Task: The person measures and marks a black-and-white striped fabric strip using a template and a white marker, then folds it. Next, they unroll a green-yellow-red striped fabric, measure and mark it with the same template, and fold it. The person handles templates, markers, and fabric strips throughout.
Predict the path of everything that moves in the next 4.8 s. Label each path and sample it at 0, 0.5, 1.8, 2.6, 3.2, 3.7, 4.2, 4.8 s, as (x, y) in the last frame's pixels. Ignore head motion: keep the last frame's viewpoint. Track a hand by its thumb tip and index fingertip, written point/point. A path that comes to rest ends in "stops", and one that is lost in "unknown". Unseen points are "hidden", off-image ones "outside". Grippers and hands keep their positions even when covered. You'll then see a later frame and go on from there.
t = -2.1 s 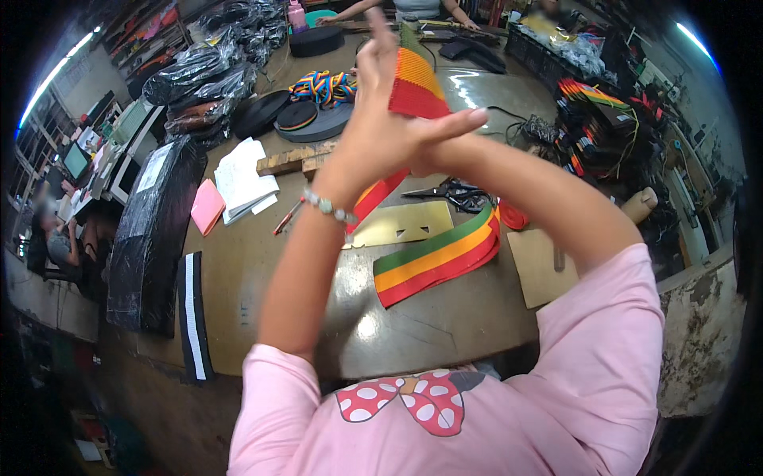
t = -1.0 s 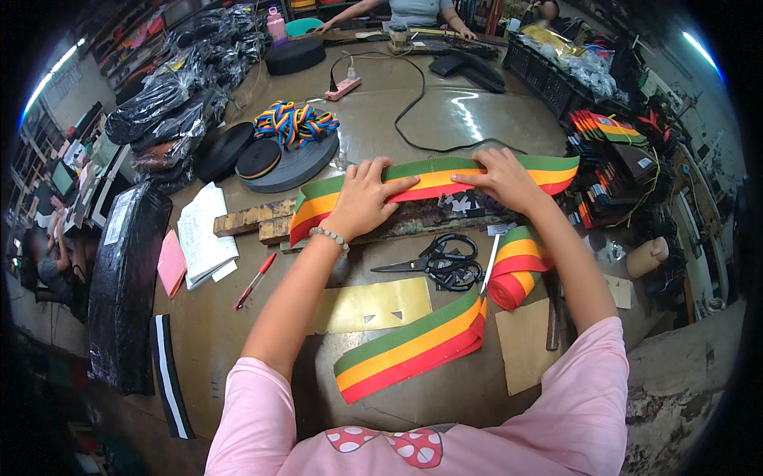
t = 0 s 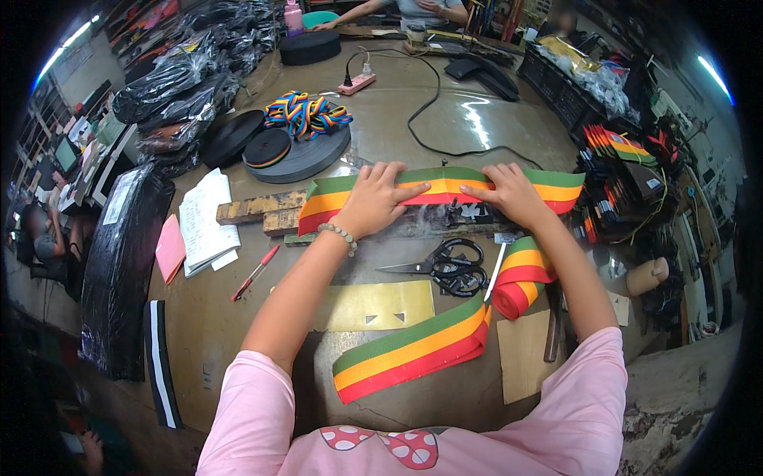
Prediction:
green-yellow-red fabric strip: (442, 186) (441, 186) (342, 199) (345, 208) hidden hidden hidden hidden
green-yellow-red fabric piece: hidden hidden (532, 199) (559, 198) hidden hidden hidden hidden
stack of green-yellow-red fabric strips: (415, 350) (415, 350) (415, 350) (415, 350) (402, 343) (437, 333) (369, 360) (381, 366)
left hand: (400, 202)/(428, 186) (402, 203)/(428, 188) (398, 219)/(425, 190) (405, 229)/(423, 202) (463, 350)/(449, 287) (450, 363)/(434, 312) (419, 387)/(409, 337) (392, 403)/(374, 348)
right hand: (489, 192)/(460, 189) (490, 193)/(462, 191) (498, 204)/(468, 198) (525, 203)/(499, 194) (421, 388)/(420, 350) (495, 317)/(524, 297) (470, 346)/(454, 332) (461, 369)/(454, 345)

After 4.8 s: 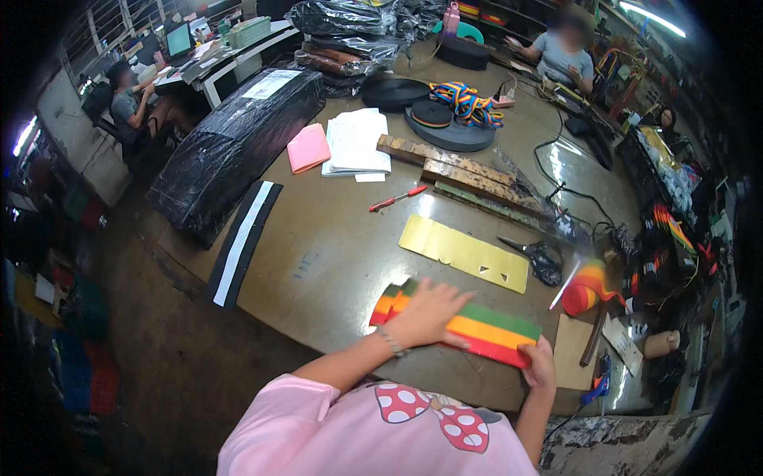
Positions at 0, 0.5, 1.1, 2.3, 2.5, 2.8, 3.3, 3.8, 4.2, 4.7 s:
stack of green-yellow-red fabric strips: (458, 322) (458, 335) (448, 318) (398, 305) (363, 305) (253, 206) (219, 159) (213, 152) stops
roll of green-yellow-red fabric: (584, 290) (584, 290) (584, 290) (584, 290) (584, 290) (584, 290) (584, 290) (584, 290) (585, 281) (502, 374)
left hand: (464, 352)/(471, 298) (409, 319)/(391, 272) (362, 314)/(398, 318) (320, 280)/(347, 277) (289, 261)/(319, 255) (168, 203)/(189, 188) (154, 180)/(149, 182) (240, 254)/(218, 225) (373, 254)/(376, 226) (477, 280)/(497, 259)
right hand: (517, 348)/(518, 327) (502, 352)/(505, 338) (512, 353)/(495, 342) (501, 260)/(470, 266) (420, 258)/(404, 268) (326, 159)/(306, 172) (277, 121)/(288, 113) (588, 298)/(593, 297) (566, 291)/(607, 267) (482, 399)/(493, 387)

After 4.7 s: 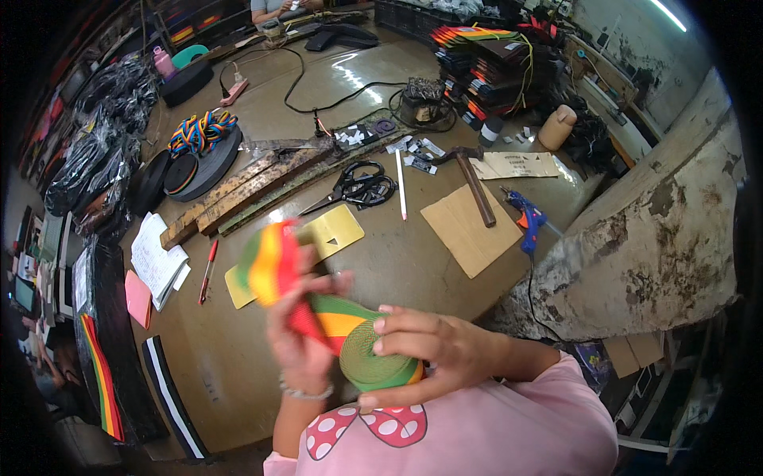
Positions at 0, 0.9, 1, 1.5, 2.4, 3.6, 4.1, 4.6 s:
roll of green-yellow-red fabric: (379, 355) (449, 200) (443, 204) (436, 213) (426, 220) (444, 212) stops
white marker: (401, 184) (401, 184) (401, 184) (416, 132) (560, 84) (363, 310) (364, 310) (368, 303)
cream cardboard template with handwriting: (515, 165) (515, 165) (515, 165) (515, 165) (540, 77) (311, 321) stops
left hand: (280, 301)/(293, 253) (199, 399)/(199, 392) (221, 401)/(213, 395) (229, 402)/(227, 395) (238, 386)/(221, 379) (256, 370)/(245, 368) stops
right hand: (391, 384)/(362, 392) (477, 212)/(453, 168) (460, 193)/(449, 161) (419, 148)/(421, 144) (548, 99)/(555, 98) (371, 314)/(346, 277) (379, 307)/(351, 279) (378, 306)/(352, 280)

